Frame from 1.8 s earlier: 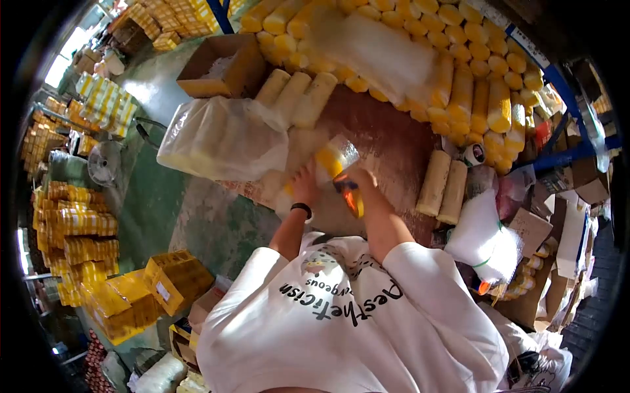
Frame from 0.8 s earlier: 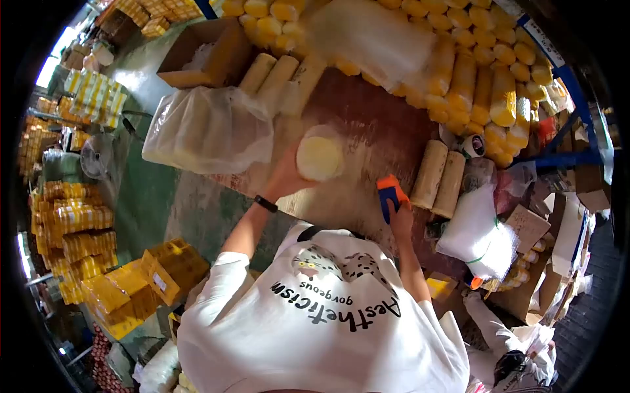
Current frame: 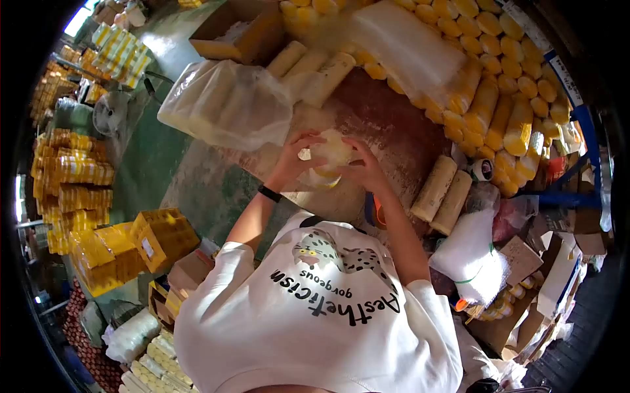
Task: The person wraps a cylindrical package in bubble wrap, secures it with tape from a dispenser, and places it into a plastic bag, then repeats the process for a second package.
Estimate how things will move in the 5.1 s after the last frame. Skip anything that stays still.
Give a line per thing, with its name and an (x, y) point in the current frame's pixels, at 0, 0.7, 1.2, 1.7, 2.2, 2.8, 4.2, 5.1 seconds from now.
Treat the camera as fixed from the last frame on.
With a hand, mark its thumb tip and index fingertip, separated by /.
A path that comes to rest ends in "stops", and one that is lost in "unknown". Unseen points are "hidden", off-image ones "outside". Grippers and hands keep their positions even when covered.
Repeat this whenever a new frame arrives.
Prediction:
bubble-wrapped cylindrical package: (328, 157) (353, 169) (343, 166) (341, 163) (341, 165) (346, 169) (372, 159) (372, 159)
blue and orange tape dispenser: (374, 210) (374, 210) (374, 210) (374, 210) (381, 201) (389, 198) (410, 212) (393, 194)
piece of yellow tape: hidden hidden hidden hidden hidden hidden (396, 181) (386, 168)
left hand: (324, 160)/(325, 142) (310, 167)/(303, 147) (342, 163)/(336, 147) (346, 170)/(346, 164) (344, 167)/(344, 162) (352, 165)/(354, 141) (397, 213)/(404, 205) (389, 170)/(396, 158)
right hand: (336, 174)/(344, 138) (381, 172)/(399, 152) (353, 179)/(358, 159) (354, 178)/(358, 167) (364, 215)/(381, 208) (378, 219)/(389, 201) (415, 216)/(413, 221) (399, 172)/(398, 167)

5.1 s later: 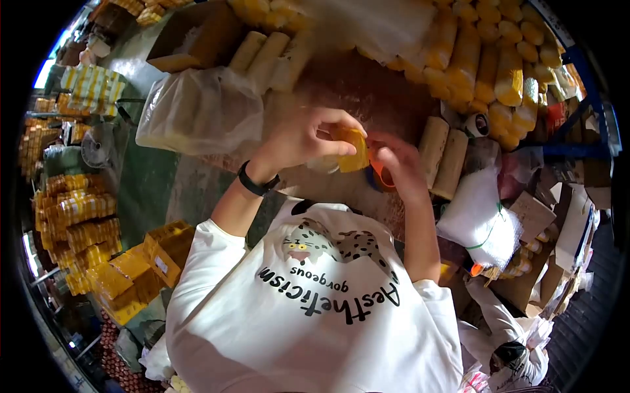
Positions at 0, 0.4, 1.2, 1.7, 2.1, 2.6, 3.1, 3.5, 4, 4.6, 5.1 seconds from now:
bubble-wrapped cylindrical package: (325, 157) (325, 157) (327, 142) (325, 140) (313, 149) (313, 147) (326, 142) (320, 143) (325, 134) (330, 133) (341, 137)
piece of yellow tape: (351, 149) (404, 139) (374, 104) (341, 88) (326, 108) (352, 91) (358, 111) (366, 104) (344, 142) (353, 147) (359, 147)
left hand: (352, 152)/(360, 136) (272, 92)/(264, 60) (326, 149)/(326, 144) (326, 163)/(325, 160) (315, 165)/(311, 160) (316, 157)/(311, 153) (332, 162)/(329, 153) (335, 149)/(335, 137) (345, 148)/(347, 134) (347, 143)/(352, 134) (355, 140)/(349, 135)
right hand: (369, 150)/(369, 144) (410, 158)/(419, 141) (349, 141)/(375, 115) (348, 141)/(346, 99) (340, 147)/(338, 117) (341, 139)/(358, 104) (348, 142)/(358, 118) (347, 141)/(369, 115) (351, 153)/(351, 159) stops

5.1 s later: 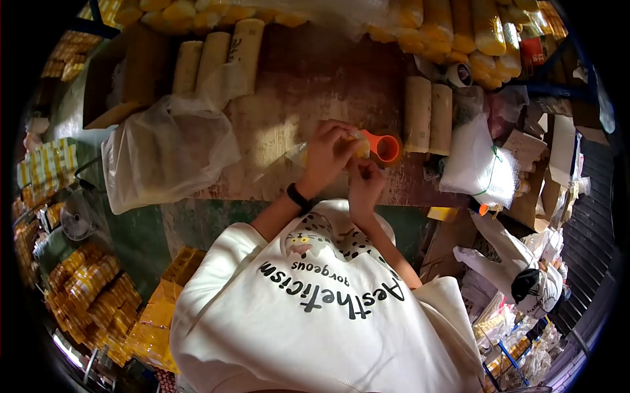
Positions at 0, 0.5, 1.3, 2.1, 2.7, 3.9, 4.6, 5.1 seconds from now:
bubble-wrapped cylindrical package: (343, 149) (328, 139) (318, 155) (333, 174) (331, 102) (338, 161) (356, 162) (348, 145)
blue and orange tape dispenser: (382, 147) (382, 147) (382, 147) (389, 160) (419, 196) (415, 236) stops
piece of yellow tape: (360, 148) (335, 138) hidden hidden hidden hidden hidden hidden
left hand: (355, 143)/(348, 140) (333, 128)/(327, 120) (326, 177)/(335, 167) (338, 182)/(332, 148) (351, 116)/(351, 98) (322, 131)/(323, 126) (349, 181)/(358, 169) (351, 168)/(360, 159)
right hand: (353, 160)/(351, 162) (371, 204)/(370, 189) (322, 138)/(314, 125) (381, 173)/(392, 156) (406, 203)/(408, 198) (358, 162)/(361, 149) (373, 165)/(373, 166) (363, 133)/(368, 119)

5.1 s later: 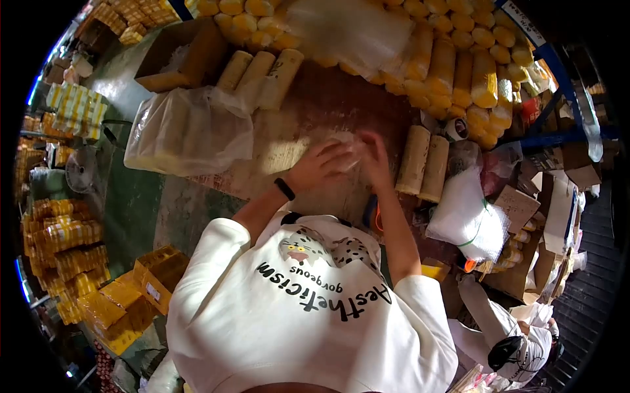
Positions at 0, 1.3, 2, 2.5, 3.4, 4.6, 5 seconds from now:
bubble-wrapped cylindrical package: (343, 152) (331, 157) (326, 156) (323, 156) (327, 164) (312, 138) (314, 135)
blue and orange tape dispenser: (374, 215) (362, 176) (352, 163) (349, 167) (357, 179) (335, 172) (349, 190)
left hand: (342, 173)/(350, 163) (341, 143)/(345, 140) (340, 144)/(340, 143) (336, 143)/(324, 138) (330, 173)/(333, 155) (331, 134)/(333, 112) (313, 111)/(313, 98)
right hand: (357, 147)/(363, 137) (374, 212)/(373, 192) (370, 201)/(370, 189) (362, 189)/(365, 191) (365, 203)/(361, 190) (330, 187)/(336, 195) (344, 203)/(349, 205)

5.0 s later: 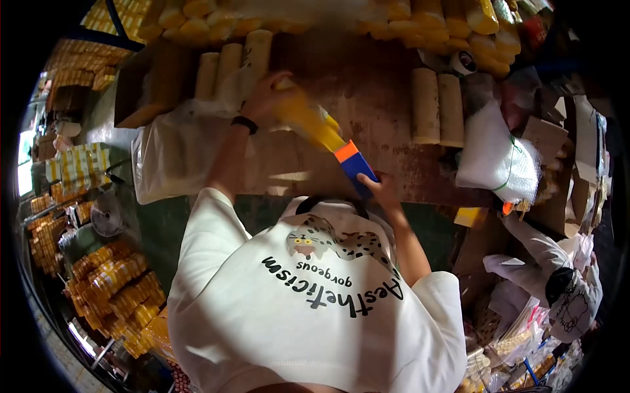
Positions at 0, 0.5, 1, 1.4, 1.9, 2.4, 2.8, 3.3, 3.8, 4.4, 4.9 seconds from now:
bubble-wrapped cylindrical package: (305, 114) (304, 110) (297, 103) (299, 103) (309, 120) (279, 109) (280, 111) (266, 102) (276, 107) stops
blue and orange tape dispenser: (356, 169) (344, 153) (346, 164) (340, 160) (355, 170) (312, 133) (333, 158) (300, 142) (321, 161) (326, 162) (327, 175)
left hand: (295, 90)/(291, 75) (295, 84)/(288, 66) (301, 126)/(324, 106) (304, 124)/(325, 109) (307, 152)/(344, 118) (295, 133)/(292, 88) (283, 130)/(281, 90) (277, 107)/(268, 75) (275, 90)/(270, 69) (281, 80)/(268, 65) (281, 72)/(275, 64)
right hand: (359, 176)/(367, 174) (346, 155)/(352, 164) (351, 166)/(356, 175) (340, 161)/(352, 174) (360, 175)/(364, 178) (316, 135)/(328, 147) (337, 163)/(350, 166) (300, 149)/(316, 151) (323, 164)/(336, 169) (334, 156)/(329, 166) (331, 170)/(333, 180)

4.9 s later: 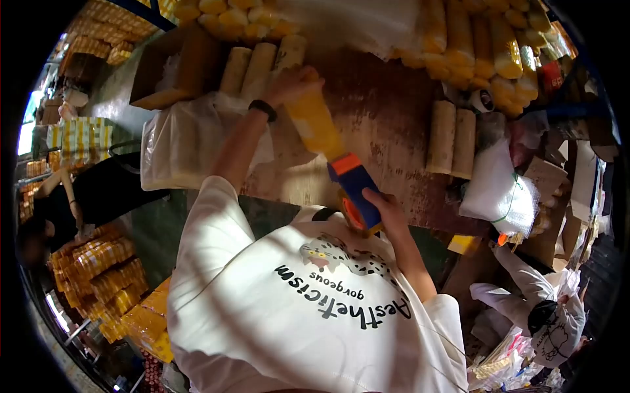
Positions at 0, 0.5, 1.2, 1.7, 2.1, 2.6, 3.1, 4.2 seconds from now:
bubble-wrapped cylindrical package: (312, 113) (314, 114) (340, 149) (339, 148) (340, 153) (341, 149) (362, 164) (337, 141)
blue and orange tape dispenser: (355, 193) (331, 162) (363, 204) (357, 185) (385, 222) (376, 203) (394, 205) (373, 184)
left hand: (321, 84)/(314, 74) (335, 89)/(326, 75) (335, 146)/(333, 111) (345, 141)/(348, 128) (353, 147)/(351, 138) (351, 182)/(372, 172) (354, 185)/(379, 146) (348, 159)/(324, 127)
right hand: (363, 189)/(359, 197) (330, 162)/(337, 177) (365, 207)/(376, 217) (357, 185)/(373, 198) (389, 223)/(392, 227) (375, 201)/(385, 212) (402, 206)/(399, 209) (382, 187)/(384, 188)

